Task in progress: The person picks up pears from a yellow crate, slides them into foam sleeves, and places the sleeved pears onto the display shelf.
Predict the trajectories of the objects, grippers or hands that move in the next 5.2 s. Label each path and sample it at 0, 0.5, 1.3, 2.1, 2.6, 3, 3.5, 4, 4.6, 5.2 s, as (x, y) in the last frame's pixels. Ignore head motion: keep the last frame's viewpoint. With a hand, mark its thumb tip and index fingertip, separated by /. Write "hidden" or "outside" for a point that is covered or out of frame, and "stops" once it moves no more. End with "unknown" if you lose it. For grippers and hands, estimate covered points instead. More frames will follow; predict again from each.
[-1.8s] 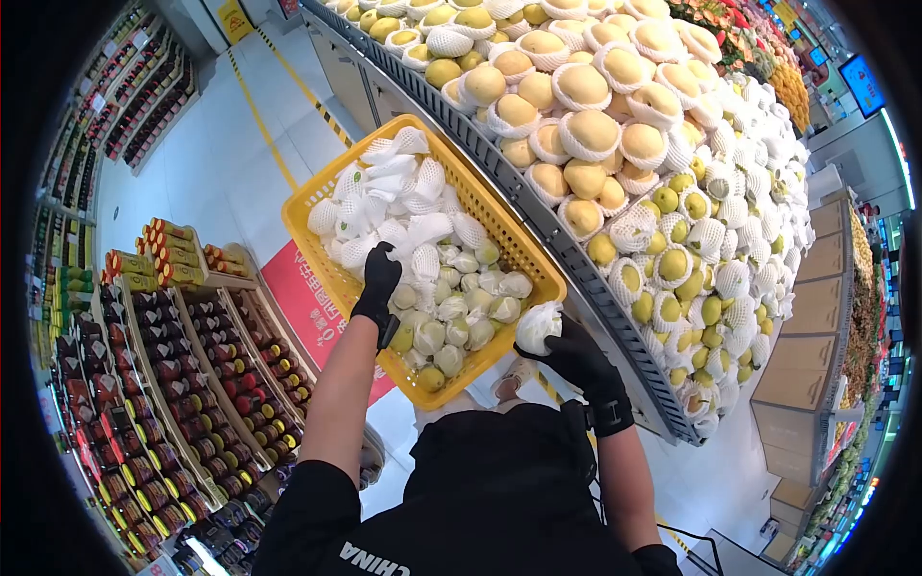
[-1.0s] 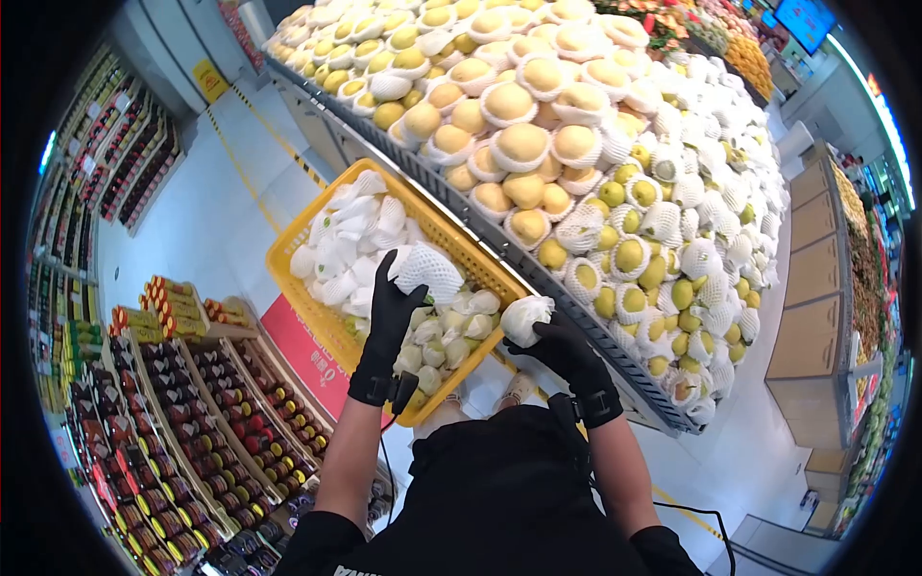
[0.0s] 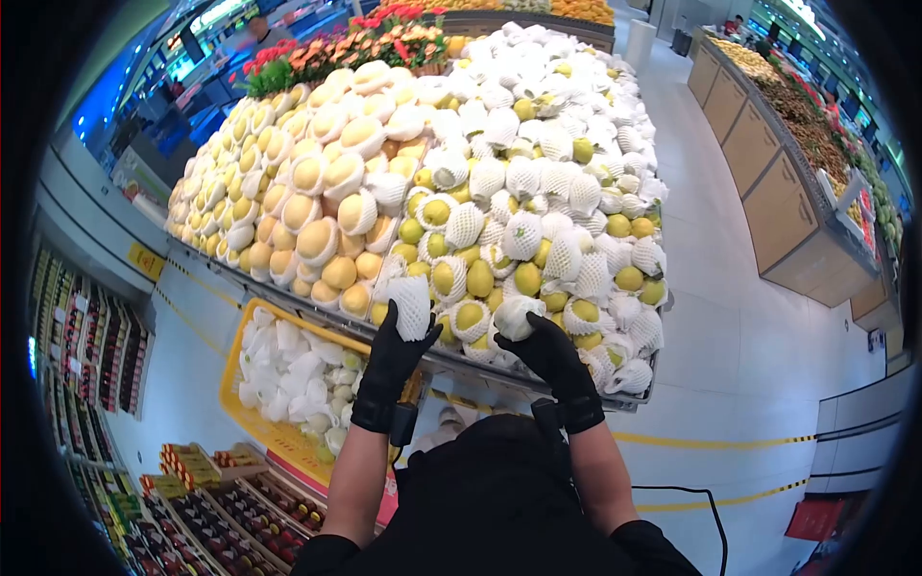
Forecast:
green pear in white paper: (517, 317) (546, 308) (555, 302) (536, 297) (536, 305) (523, 310) (511, 309) (509, 304) stops
white foam sleeve with green sticker: (409, 307) (463, 304) (478, 289) (487, 305) (496, 308) (493, 310) (484, 306) (486, 301) (473, 295) (476, 302)
left hand: (430, 322)/(419, 300) (452, 300)/(464, 291) (492, 320)/(484, 291) (479, 301)/(480, 278) (466, 287)/(483, 278) (474, 292)/(487, 292) (477, 300)/(479, 285) (472, 293)/(484, 287) (439, 283)/(450, 283) (469, 303)/(476, 298)
right hand: (502, 335)/(507, 324) (535, 326)/(538, 314) (552, 310)/(548, 298) (527, 325)/(545, 272) (528, 323)/(547, 289) (522, 340)/(531, 287) (514, 337)/(522, 289) (502, 334)/(516, 287) (501, 327)/(513, 283) (501, 329)/(520, 288)

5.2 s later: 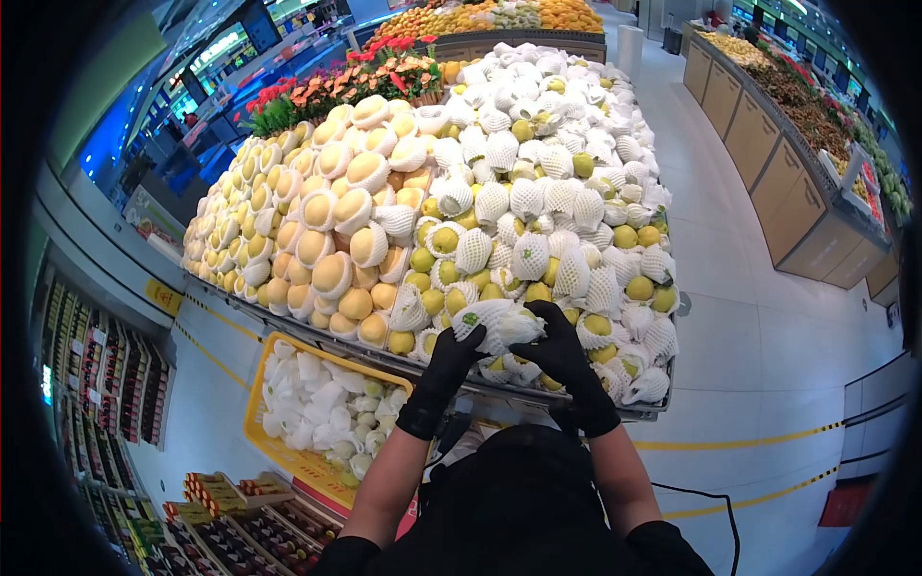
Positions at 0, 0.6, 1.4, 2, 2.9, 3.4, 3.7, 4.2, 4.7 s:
green pear in white paper: (513, 325) (482, 326) (476, 314) (473, 312) (477, 311) (478, 312) (479, 310) (482, 306) (489, 309)
white foam sleeve with green sticker: (487, 325) (479, 326) (474, 316) (470, 315) (475, 313) (477, 314) (478, 310) (480, 306) (488, 309)
left hand: (479, 327)/(487, 321) (497, 339)/(495, 319) (448, 316)/(484, 303) (447, 313)/(480, 300) (496, 328)/(481, 304) (495, 321)/(485, 299) (454, 302)/(479, 295) (483, 330)/(471, 295) (485, 325)/(474, 295)
right hand: (511, 349)/(527, 308) (507, 347)/(521, 309) (495, 343)/(495, 336) (488, 335)/(480, 318) (506, 328)/(496, 302) (505, 328)/(507, 305) (506, 324)/(509, 302) (518, 320)/(510, 311) (519, 315)/(514, 304)

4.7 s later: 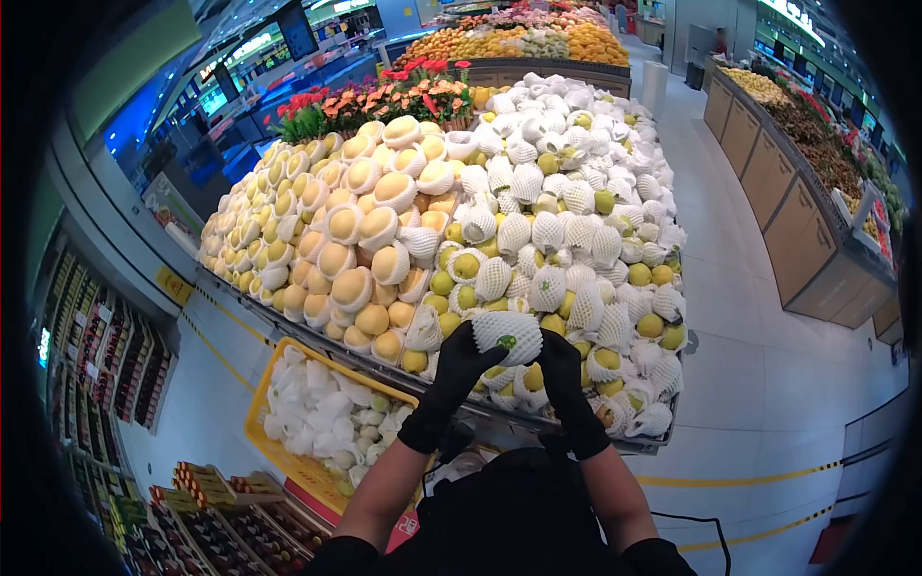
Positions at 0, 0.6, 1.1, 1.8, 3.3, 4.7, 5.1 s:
green pear in white paper: (507, 337) (515, 341) (532, 345) (579, 336) (584, 249) (582, 248) (582, 231)
white foam sleeve with green sticker: (506, 337) (511, 339) (522, 349) (556, 349) (583, 255) (577, 252) (573, 237)
left hand: (503, 352)/(494, 322) (518, 360)/(503, 312) (529, 364)/(526, 329) (570, 376)/(560, 327) (482, 348)/(476, 327) (462, 361)/(456, 340) (416, 367)/(409, 348)
right hand: (534, 344)/(530, 333) (540, 346)/(533, 337) (554, 349)/(552, 337) (576, 362)/(579, 342) (571, 247)/(599, 251) (569, 250)/(597, 247) (595, 269)/(603, 265)

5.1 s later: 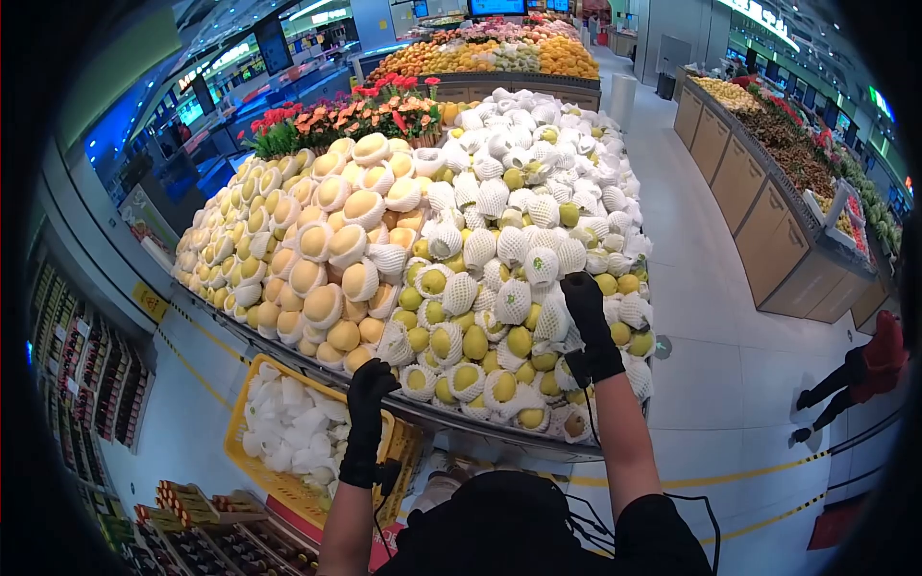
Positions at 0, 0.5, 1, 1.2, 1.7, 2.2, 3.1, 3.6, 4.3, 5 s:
white foam sleeve: hidden hidden hidden hidden hidden (307, 423) (307, 423) (307, 423) (298, 424) (310, 453)
left hand: (386, 381)/(379, 362) (397, 390)/(391, 374) (384, 395)/(378, 379) (362, 395)/(356, 382) (293, 413)/(298, 408) (266, 463)/(271, 461) (290, 458)/(298, 456) (310, 443)/(311, 440) (298, 434)/(294, 434) (302, 465)/(293, 451)
right hand: (559, 281)/(568, 277) (522, 266)/(552, 253) (523, 264)/(558, 248) (531, 259)/(563, 246) (474, 308)/(471, 308) (395, 402)/(398, 399) (355, 456)/(360, 449) (372, 454)/(375, 452) (347, 456)/(353, 454) (316, 459)/(324, 445)

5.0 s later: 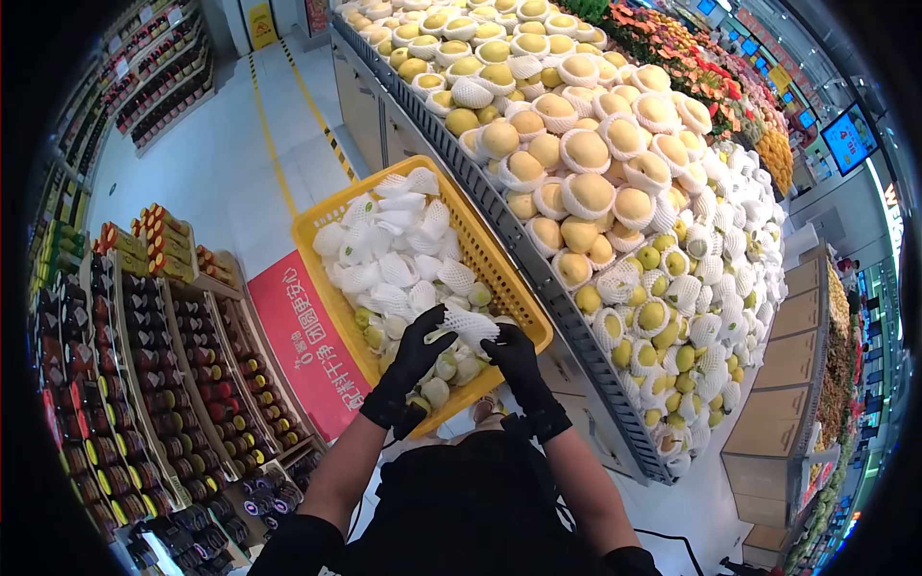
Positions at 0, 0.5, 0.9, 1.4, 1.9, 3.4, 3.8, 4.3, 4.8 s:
white foam sleeve: (470, 327) (433, 320) (469, 334) (450, 332) (401, 332) (422, 312) (445, 302) (464, 303) (462, 295)
green pear in white paper: hidden hidden hidden hidden (484, 323) (466, 288) (470, 275) (484, 292) (491, 285)
left hand: (456, 337)/(446, 310) (449, 334)/(437, 329) (474, 357)/(463, 337) (458, 354)/(444, 326) (422, 349)/(401, 324) (443, 337)/(412, 309) (464, 328)/(435, 295) (481, 331)/(462, 284) (478, 325)/(454, 276)
right hand: (483, 342)/(491, 328) (479, 349)/(483, 341) (477, 326)/(476, 330) (481, 319)/(472, 319) (490, 340)/(486, 330) (467, 290)/(469, 288) (467, 286)/(476, 270) (488, 316)/(481, 277) (497, 300)/(492, 266)

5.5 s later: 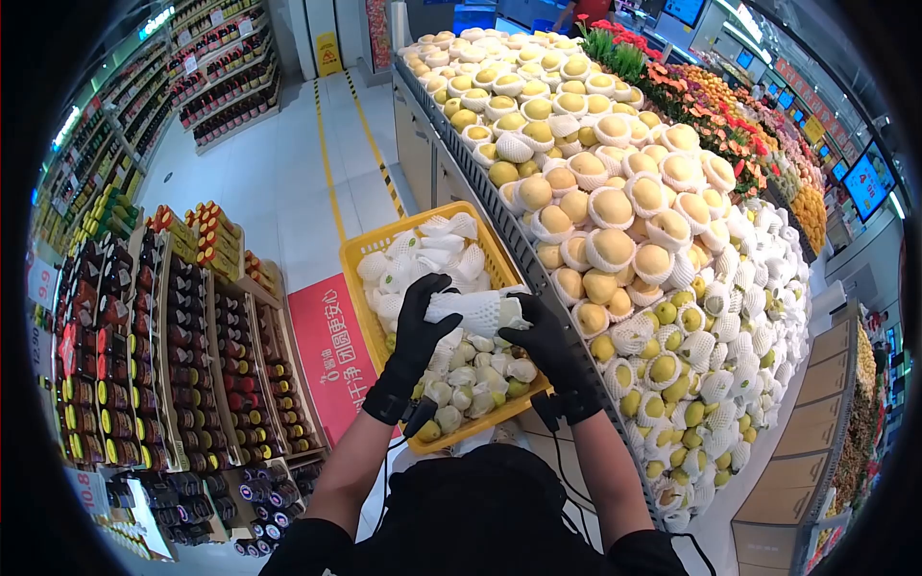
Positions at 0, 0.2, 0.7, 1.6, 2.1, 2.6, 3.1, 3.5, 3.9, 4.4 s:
white foam sleeve: (467, 311) (465, 306) (468, 306) (464, 307) (457, 312) (458, 318) (462, 318) (477, 327) (529, 329) (538, 336)
green pear in white paper: (506, 310) (506, 308) (507, 312) (504, 316) (501, 324) (498, 329) (499, 327) (509, 336) (559, 337) (570, 340)
left hand: (458, 317)/(439, 279) (439, 304)/(423, 284) (432, 307)/(435, 292) (436, 313)/(433, 292) (447, 328)/(450, 317) (449, 331)/(452, 316) (466, 337)/(469, 322) (478, 342)/(478, 327) (530, 341)/(530, 329) (537, 348)/(535, 336)
right hand: (502, 335)/(507, 300) (501, 334)/(509, 298) (502, 338)/(525, 286) (494, 339)/(510, 304) (489, 347)/(504, 308) (492, 351)/(505, 316) (500, 346)/(508, 315) (509, 356)/(518, 326) (559, 358)/(565, 329) (579, 355)/(573, 327)

